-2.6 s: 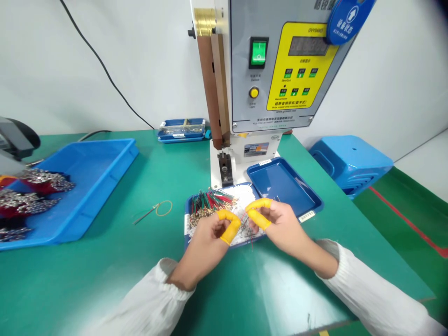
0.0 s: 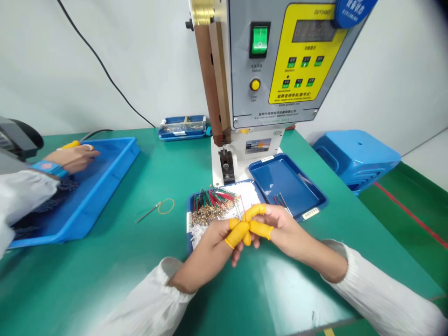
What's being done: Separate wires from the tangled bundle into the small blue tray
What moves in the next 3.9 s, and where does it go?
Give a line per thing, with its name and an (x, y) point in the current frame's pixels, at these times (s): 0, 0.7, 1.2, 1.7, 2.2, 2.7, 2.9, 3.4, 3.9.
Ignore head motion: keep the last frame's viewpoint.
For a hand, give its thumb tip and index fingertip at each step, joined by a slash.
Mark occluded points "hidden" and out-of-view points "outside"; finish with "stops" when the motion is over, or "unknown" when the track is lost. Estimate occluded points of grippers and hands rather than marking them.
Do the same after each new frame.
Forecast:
small bunch of thin colored wires: (242, 217) (249, 234) (250, 237) (255, 243) (251, 244) (251, 249) (259, 255) (245, 233) (241, 228)
left hand: (249, 228)/(248, 249) (255, 250)/(235, 272) (252, 246)/(231, 270) (258, 261)/(236, 278) (254, 258)/(230, 279) unknown
right hand: (246, 227)/(245, 226) (253, 238)/(272, 259) (282, 195)/(289, 228) (259, 243)/(277, 257) (284, 194)/(289, 223) (252, 243)/(271, 265) (262, 243)/(286, 271) (280, 182)/(275, 200) (258, 213)/(248, 209)

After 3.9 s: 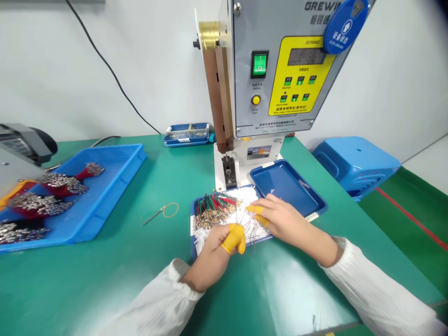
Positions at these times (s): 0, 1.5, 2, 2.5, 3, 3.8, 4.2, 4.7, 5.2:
small bunch of thin colored wires: (244, 231) (243, 228) (244, 226) (244, 227) (239, 222) stops
left hand: (244, 231)/(239, 255) (242, 231)/(237, 250) (242, 233)/(236, 253) (244, 230)/(233, 251) (233, 225)/(221, 249) (233, 225)/(222, 250) (234, 226)/(223, 249) stops
right hand: (259, 217)/(250, 214) (258, 222)/(250, 221) (263, 210)/(252, 201) (264, 206)/(256, 199) stops

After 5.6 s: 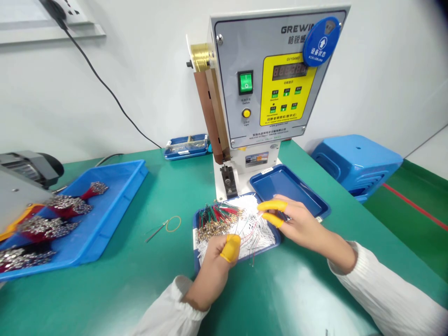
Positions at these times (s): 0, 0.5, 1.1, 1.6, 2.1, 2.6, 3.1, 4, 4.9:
small bunch of thin colored wires: (242, 234) (242, 235) (243, 234) (245, 236) (248, 239) stops
left hand: (238, 239)/(228, 263) (238, 238)/(228, 263) (239, 238)/(229, 262) (244, 237)/(240, 263) (245, 244)/(231, 267) stops
right hand: (266, 218)/(258, 212) (266, 217)/(258, 211) (265, 223)/(256, 217) (266, 221)/(258, 215) (269, 216)/(260, 210) (272, 216)/(264, 217) (271, 218)/(263, 220) (271, 219)/(264, 222) (271, 219)/(264, 223)

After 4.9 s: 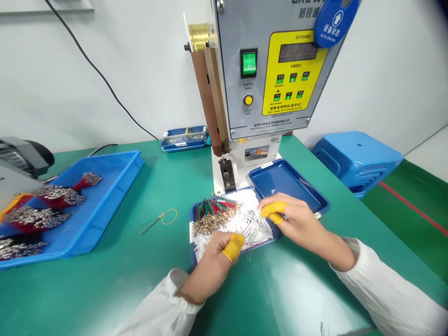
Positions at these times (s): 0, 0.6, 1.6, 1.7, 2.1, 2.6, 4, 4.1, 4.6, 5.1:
left hand: (244, 240)/(227, 262) (232, 231)/(218, 255) (237, 240)/(221, 259) (237, 239)/(221, 259) (238, 240)/(221, 259) (238, 238)/(224, 256) (254, 241)/(254, 266) (255, 241)/(255, 266) (254, 243)/(256, 266) (249, 237)/(250, 255)
right hand: (269, 213)/(262, 218) (271, 212)/(262, 216) (266, 212)/(256, 205) (266, 212)/(256, 206) (266, 214)/(256, 207) (262, 223)/(251, 218) (258, 224)/(253, 207) (259, 221)/(254, 204) (265, 213)/(252, 213) (263, 209)/(263, 202)

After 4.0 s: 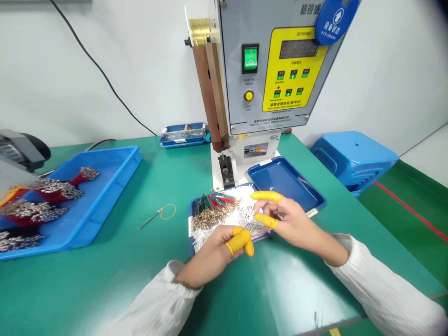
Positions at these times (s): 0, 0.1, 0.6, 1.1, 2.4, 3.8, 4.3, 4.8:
few short white sleeves: hidden hidden hidden (261, 197) (260, 203) (260, 202) (253, 213) (248, 225)
left hand: (253, 235)/(252, 259) (253, 234)/(253, 259) (252, 236)/(254, 259) (247, 231)/(248, 249) (252, 232)/(255, 246) (251, 232)/(254, 246) (254, 237)/(257, 249) (252, 235)/(240, 257)
right hand: (257, 219)/(251, 202) (258, 216)/(253, 200) (264, 208)/(251, 208) (262, 204)/(262, 198) (265, 204)/(267, 198) (264, 204)/(268, 197) (256, 223)/(256, 208) (253, 224)/(248, 213)

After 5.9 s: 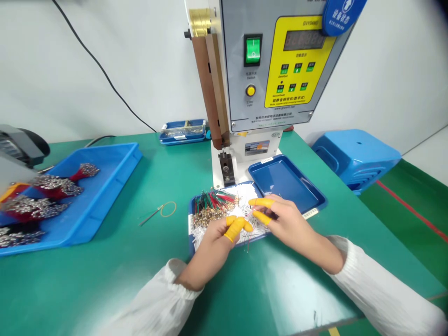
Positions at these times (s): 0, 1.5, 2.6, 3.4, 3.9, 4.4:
small bunch of thin colored wires: (245, 217) (245, 220) (244, 218) (245, 218) (245, 221) (249, 229)
few short white sleeves: hidden (260, 198) (256, 204) (251, 212) (247, 220) (248, 227)
left hand: (242, 234)/(239, 242) (244, 235)/(250, 240) (241, 236)/(247, 237) (240, 237)/(240, 243) (248, 229)/(237, 253) (258, 240)/(256, 247)
right hand: (256, 213)/(249, 208) (264, 199)/(264, 192) (256, 208)/(258, 201) (251, 217)/(251, 212) (248, 229)/(248, 223) (250, 226)/(250, 222)

